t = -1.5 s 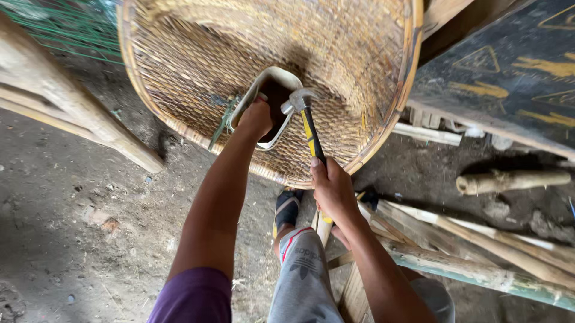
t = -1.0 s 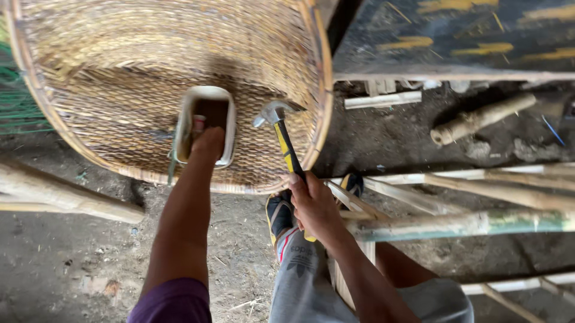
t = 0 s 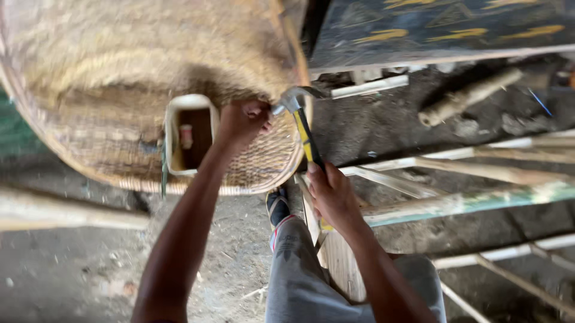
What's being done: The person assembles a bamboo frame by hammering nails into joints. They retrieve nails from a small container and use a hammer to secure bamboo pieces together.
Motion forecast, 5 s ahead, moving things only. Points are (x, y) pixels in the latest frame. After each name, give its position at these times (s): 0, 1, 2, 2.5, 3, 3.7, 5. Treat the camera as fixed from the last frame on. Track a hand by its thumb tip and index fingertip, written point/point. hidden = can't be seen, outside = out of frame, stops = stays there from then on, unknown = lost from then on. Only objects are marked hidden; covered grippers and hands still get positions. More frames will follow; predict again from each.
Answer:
claw hammer with yellow and black handle: (307, 145) (444, 284) (411, 278) (441, 284) (418, 272) (435, 281) (440, 283)
left hand: (267, 112)/(272, 111) (435, 218)/(431, 218) (359, 208)/(350, 206) (356, 204)/(348, 206) (358, 202)/(353, 204) (363, 202)/(356, 201) (340, 186)/(332, 187)
right hand: (313, 166)/(312, 182) (438, 296)/(415, 293) (413, 292)/(392, 295) (437, 298)/(413, 295) (419, 284)/(406, 294) (429, 292)/(413, 295) (429, 293)/(413, 299)

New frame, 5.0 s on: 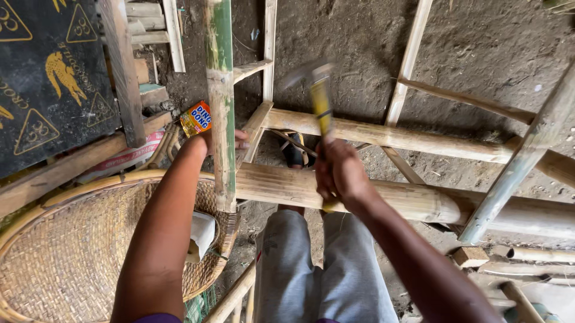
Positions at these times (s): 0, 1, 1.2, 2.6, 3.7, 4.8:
claw hammer with yellow and black handle: (323, 121) (287, 171) (293, 164) (183, 249) (174, 295) outside
left hand: (242, 132)/(247, 135) (243, 132)/(245, 128) (215, 126)/(221, 123) (196, 205)/(196, 204) (159, 260)/(159, 257) outside
right hand: (322, 145)/(317, 167) (297, 179)/(299, 198) (297, 185)/(296, 200) (190, 257)/(200, 265) (179, 311)/(194, 310) outside

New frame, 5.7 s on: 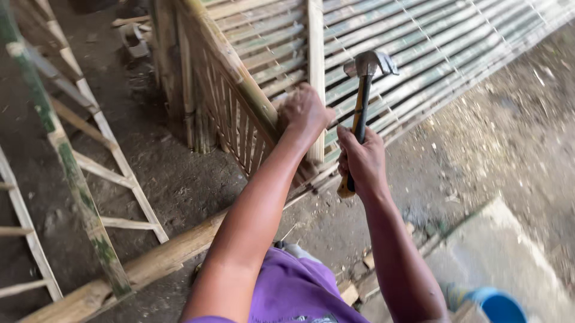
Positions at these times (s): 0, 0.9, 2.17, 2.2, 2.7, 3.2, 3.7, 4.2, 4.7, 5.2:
claw hammer with yellow and black handle: (360, 117) (57, 248) outside outside outside outside outside (46, 213) (95, 219) (99, 214)
short split bamboo slat: (315, 76) outside outside outside outside outside outside (45, 258) (125, 256) (125, 252)
left hand: (326, 112)/(300, 83) outside/(20, 254) outside outside outside outside outside (93, 247)/(95, 252) (152, 242)/(155, 245) (146, 245)/(147, 248)
right hand: (341, 128)/(346, 142) (41, 280)/(50, 261) outside outside outside outside outside (45, 225)/(56, 224) (100, 230)/(110, 227) (100, 223)/(110, 223)

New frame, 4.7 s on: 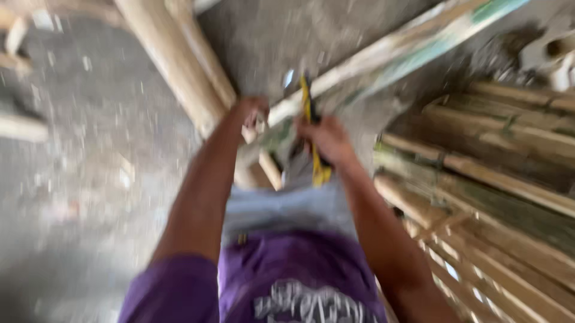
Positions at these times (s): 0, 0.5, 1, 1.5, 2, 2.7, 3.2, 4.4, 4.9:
claw hammer with yellow and black handle: (312, 121) (321, 131) (351, 170) (313, 177) (318, 163) (311, 146) (296, 158) (297, 163) (303, 163)
small metal nails: hidden hidden hidden hidden hidden (210, 83) (219, 100) (228, 107) hidden
left hand: (267, 131)/(263, 134) (263, 122)/(259, 123) (272, 119)/(270, 123) (270, 120)/(266, 127) (268, 121)/(266, 128) (218, 77)/(222, 73) (223, 94)/(230, 92) (227, 96)/(234, 95) (254, 115)/(255, 119)
right hand: (295, 133)/(299, 141) (308, 138)/(306, 145) (341, 185)/(341, 189) (319, 168)/(306, 171) (311, 163)/(303, 175) (298, 155)/(302, 145) (279, 165)/(282, 155) (287, 171)/(293, 161) (298, 160)/(299, 162)

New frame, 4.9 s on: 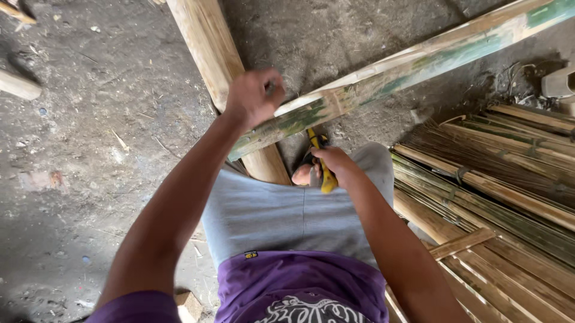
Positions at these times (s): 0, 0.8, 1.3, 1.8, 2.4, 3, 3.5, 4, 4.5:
claw hammer with yellow and black handle: (319, 154) hidden hidden (287, 123) (348, 167) (325, 102) (323, 97) (314, 121) (320, 146)
small metal nails: hidden hidden hidden (290, 62) hidden hidden (239, 88) (234, 88) (244, 114)
left hand: (279, 84)/(280, 90) (293, 89)/(277, 103) (289, 72)/(286, 77) (288, 42)/(286, 52) (267, 91)/(269, 100) (283, 145)/(267, 115) (229, 101)/(239, 81) (222, 87)/(236, 91) (247, 109)/(247, 104)
right hand: (314, 150)/(315, 152) (290, 125)/(288, 125) (283, 121)/(281, 121) (296, 133)/(294, 133) (378, 181)/(364, 168) (340, 116)/(338, 110) (337, 103)/(334, 101) (334, 138)/(331, 124) (332, 172)/(329, 151)

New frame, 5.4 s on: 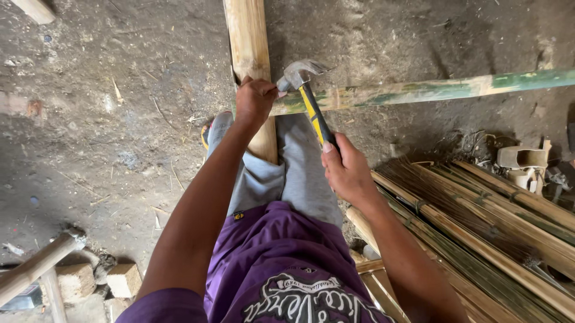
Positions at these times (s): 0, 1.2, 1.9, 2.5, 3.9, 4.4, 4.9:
claw hammer with yellow and black handle: (315, 117) (314, 112) (308, 110) (320, 128) (319, 131) (308, 133) (342, 145)
small metal nails: hidden (283, 98) (270, 90) (259, 82) hidden hidden hidden
left hand: (279, 91)/(275, 88) (283, 96)/(279, 96) (244, 83)/(256, 63) (254, 73)/(256, 70) (279, 103)/(279, 101) (280, 105)/(282, 102) (281, 118)/(269, 82)
right hand: (323, 144)/(320, 145) (323, 147)/(327, 150) (316, 136)/(324, 140) (320, 149)/(325, 149) (322, 154)/(328, 160) (318, 159)/(326, 160) (327, 162)/(328, 160)

